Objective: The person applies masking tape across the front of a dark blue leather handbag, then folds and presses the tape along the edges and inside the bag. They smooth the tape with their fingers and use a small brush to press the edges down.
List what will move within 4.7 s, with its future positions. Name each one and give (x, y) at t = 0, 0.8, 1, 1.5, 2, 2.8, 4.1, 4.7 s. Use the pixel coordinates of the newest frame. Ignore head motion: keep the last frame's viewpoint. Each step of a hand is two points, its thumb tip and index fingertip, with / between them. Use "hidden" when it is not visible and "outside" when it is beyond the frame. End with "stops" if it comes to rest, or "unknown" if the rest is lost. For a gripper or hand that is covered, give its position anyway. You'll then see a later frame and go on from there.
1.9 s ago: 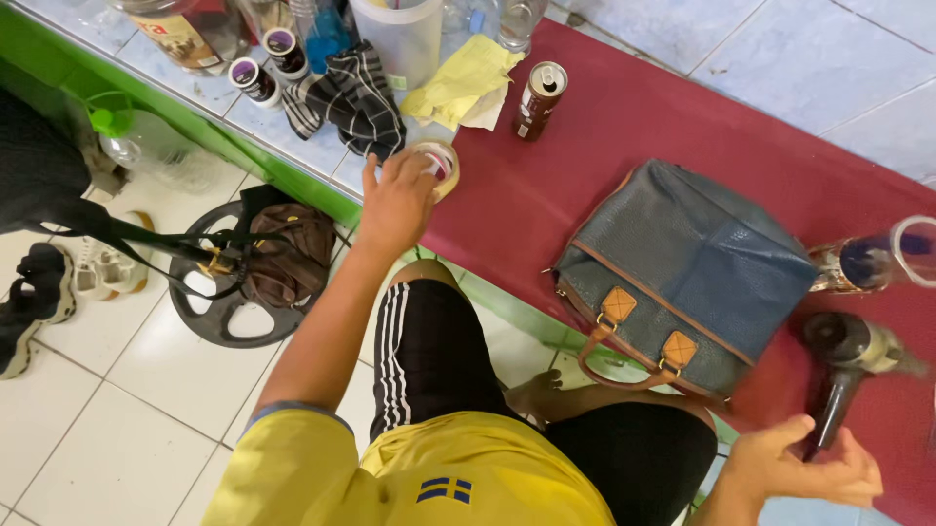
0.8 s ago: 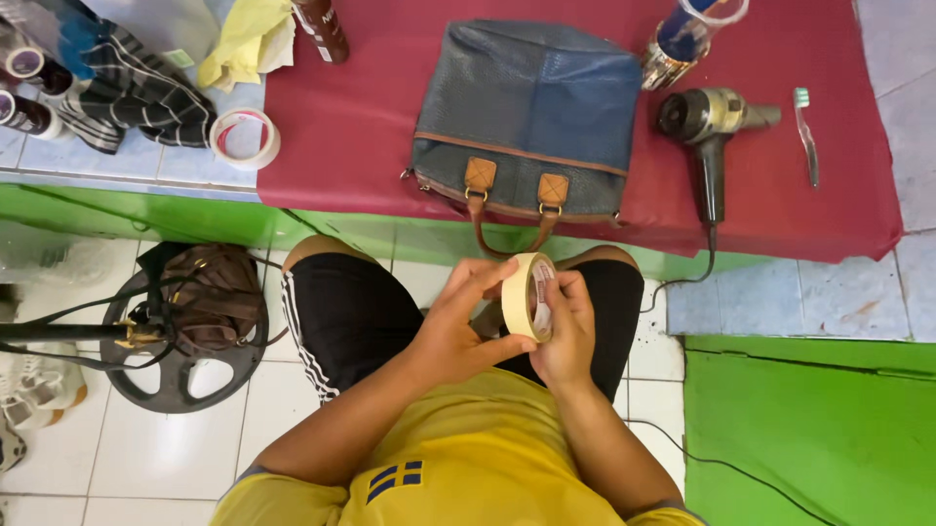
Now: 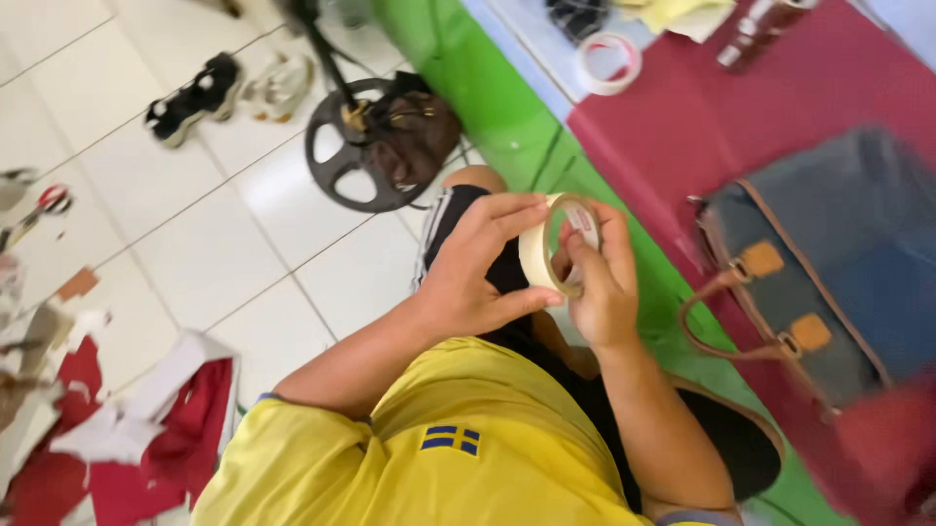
cream masking tape roll: (560, 245) (362, 202) (396, 201) (500, 213) (620, 244) (686, 272) (737, 320) (739, 318)
left hand: (564, 302)/(548, 208) (351, 263)/(281, 201) (383, 266)/(315, 208) (480, 285)/(439, 212) (606, 298)/(588, 235) (663, 307)/(670, 244) (737, 355)/(753, 299) (741, 359)/(752, 298)
right hand: (578, 236)/(584, 204) (388, 170)/(391, 137) (429, 177)/(427, 137) (524, 198)/(525, 171) (642, 240)/(659, 200) (701, 278)/(724, 249) (726, 322)/(748, 300) (728, 318)/(750, 292)

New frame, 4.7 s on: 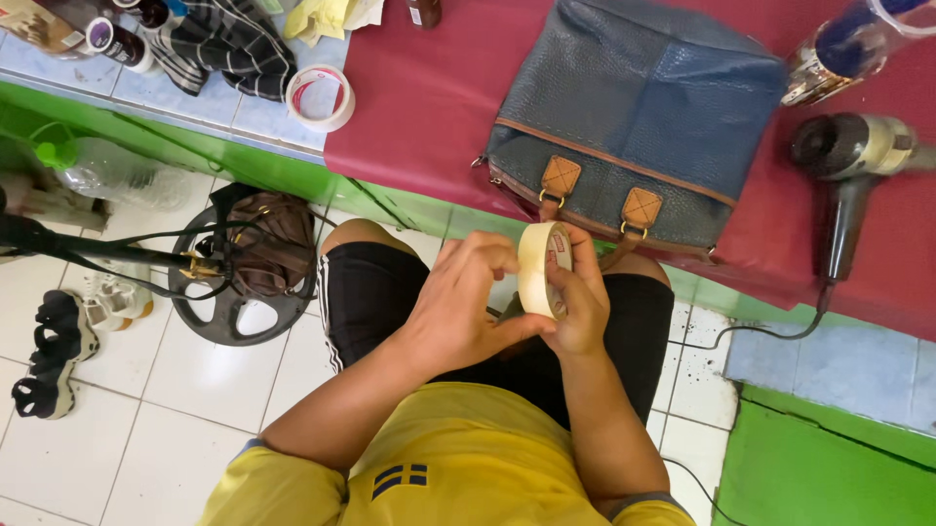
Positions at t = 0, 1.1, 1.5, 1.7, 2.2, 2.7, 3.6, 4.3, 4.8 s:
cream masking tape roll: (544, 270) (544, 271) (542, 272) (543, 269) (540, 271) (551, 276) (537, 277) (619, 256) (635, 190)
left hand: (554, 322)/(515, 270) (545, 322)/(515, 269) (540, 325)/(514, 275) (537, 321)/(511, 274) (536, 320)/(511, 277) (544, 324)/(510, 295) (509, 263)/(516, 258) (573, 245)/(570, 243) (537, 171)/(534, 168)
right hand: (551, 264)/(556, 225) (551, 267)/(558, 229) (549, 269)/(560, 231) (551, 267)/(559, 230) (555, 268)/(563, 231) (559, 276)/(568, 236) (576, 283)/(567, 245) (584, 283)/(606, 284) (586, 201)/(589, 186)

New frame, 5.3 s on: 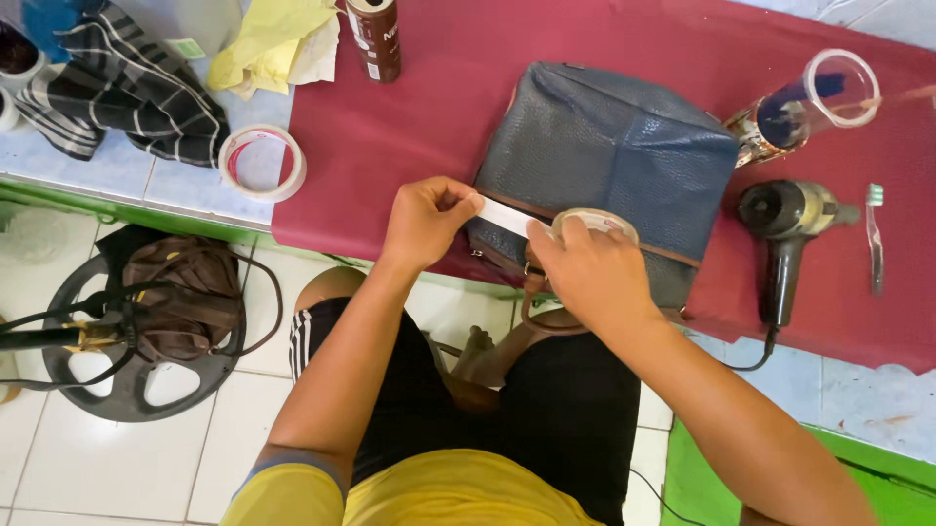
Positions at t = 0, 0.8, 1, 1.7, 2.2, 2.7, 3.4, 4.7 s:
left hand: (474, 203)/(476, 197) (469, 194)/(469, 190) (469, 196)/(470, 192) (472, 195)/(473, 191) (471, 195)/(472, 192) (478, 195)/(465, 186) (480, 207)/(476, 193) (518, 251)/(513, 206)
right hand: (554, 233)/(533, 220) (540, 222)/(541, 223) (539, 228)/(541, 229) (539, 224)/(543, 224) (535, 222)/(547, 232) stops

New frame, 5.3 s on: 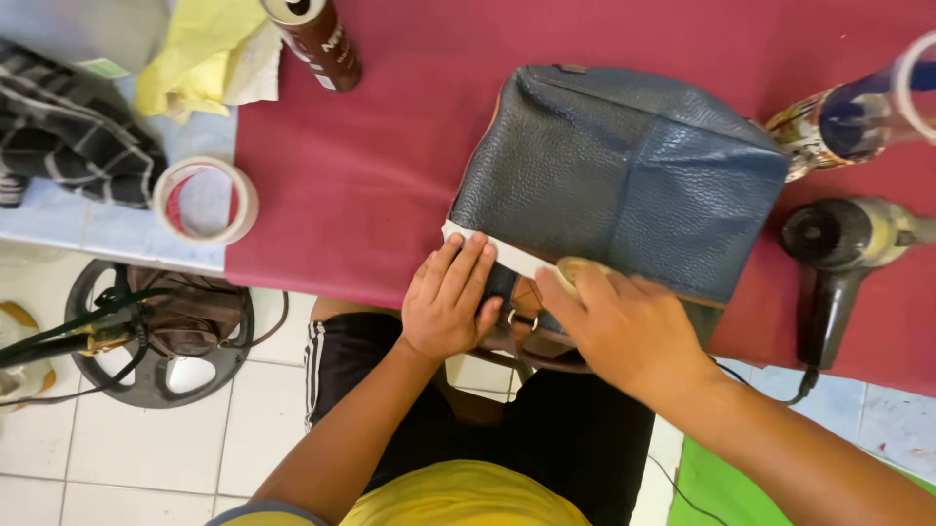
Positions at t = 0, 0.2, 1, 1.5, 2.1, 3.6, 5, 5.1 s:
cream masking tape roll: (585, 276) (600, 279) (646, 296) (642, 272) (642, 273) (671, 298) (687, 295) (684, 292)
left hand: (501, 302)/(496, 248) (498, 300)/(491, 250) (495, 310)/(486, 271) (494, 319)/(483, 279) (494, 316)/(485, 277) (565, 321)/(556, 270) stops
right hand: (573, 290)/(545, 273) (591, 304)/(549, 274) (623, 327)/(576, 281) (622, 281)/(571, 255) (598, 282)/(568, 250) (647, 328)/(606, 283) (613, 292)/(630, 286) (613, 291)/(635, 278)

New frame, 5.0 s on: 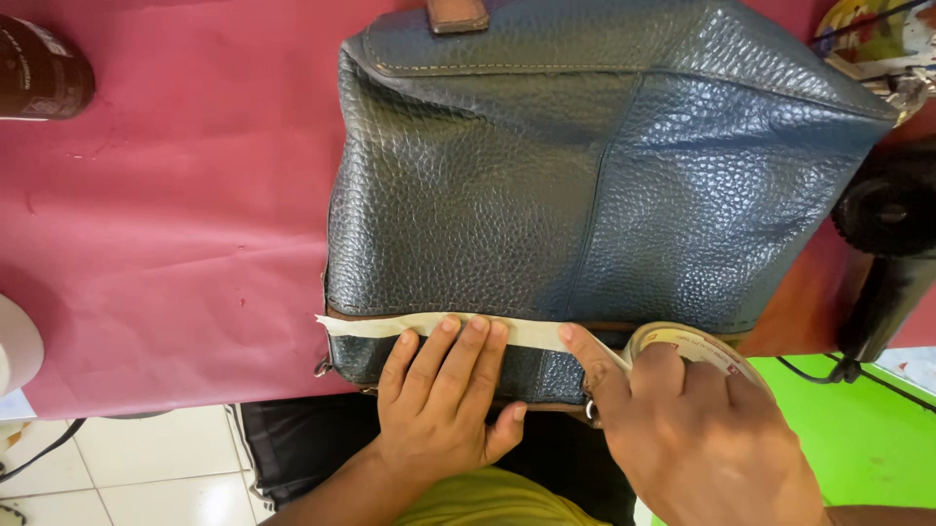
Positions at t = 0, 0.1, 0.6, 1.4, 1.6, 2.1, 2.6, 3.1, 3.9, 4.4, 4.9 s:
cream masking tape roll: (693, 361) (689, 359) (693, 352) (770, 387) (790, 387) (775, 369) (768, 365) (759, 354) (772, 367) (833, 370) (866, 354)
left hand: (520, 413)/(502, 330) (522, 412)/(501, 330) (570, 415)/(558, 329) (583, 409)/(553, 326) (582, 407)/(550, 325) (580, 407)/(548, 328) (579, 407)/(547, 328) (591, 401)/(578, 325) (644, 416)/(621, 329) (638, 412)/(615, 327) (636, 410)/(609, 327)
right hand: (586, 356)/(609, 340) (585, 357)/(616, 331) (609, 358)/(580, 321) (746, 400)/(645, 357) (756, 387)/(654, 349) (730, 368)/(661, 325) (706, 362)/(667, 318) (659, 357)/(697, 373) (746, 395)/(654, 334) (807, 400)/(722, 354) (821, 370)/(755, 347)

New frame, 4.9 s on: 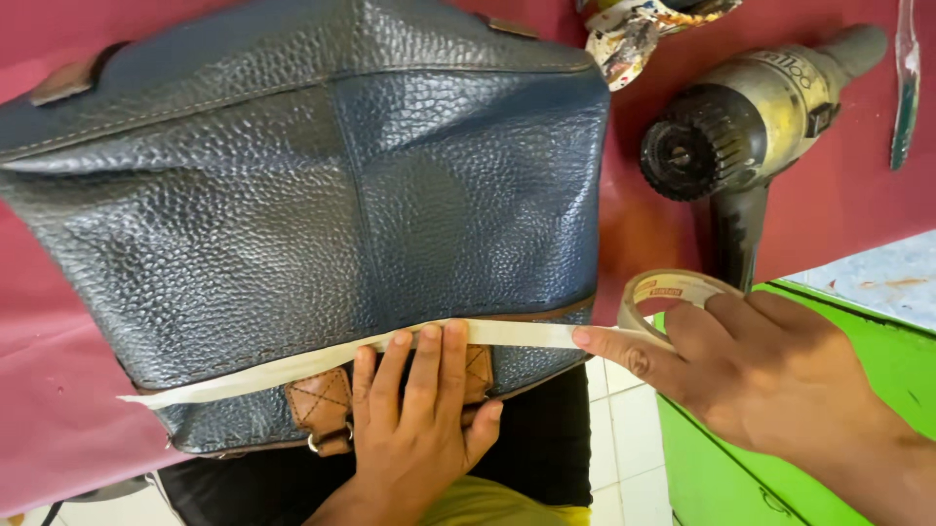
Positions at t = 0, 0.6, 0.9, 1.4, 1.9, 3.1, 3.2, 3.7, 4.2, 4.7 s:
cream masking tape roll: (679, 307) (689, 289) (691, 285) (691, 279) (688, 286) (685, 276) (686, 278) (675, 273) (708, 282) (710, 277)
left hand: (498, 409)/(458, 331) (502, 412)/(456, 332) (502, 413)/(454, 335) (502, 414)/(454, 335) (502, 414)/(454, 336) (506, 393)/(471, 327) (505, 390)/(474, 319) (585, 389)/(567, 315) (584, 382)/(561, 307) (582, 378)/(562, 306)
right hand: (649, 331)/(578, 323) (659, 313)/(589, 312) (641, 330)/(595, 317) (657, 318)/(597, 314) (641, 336)/(599, 320) (612, 327)/(604, 283) (632, 311)/(590, 295) (636, 313)/(589, 299) (657, 318)/(625, 296) (650, 310)/(611, 288)

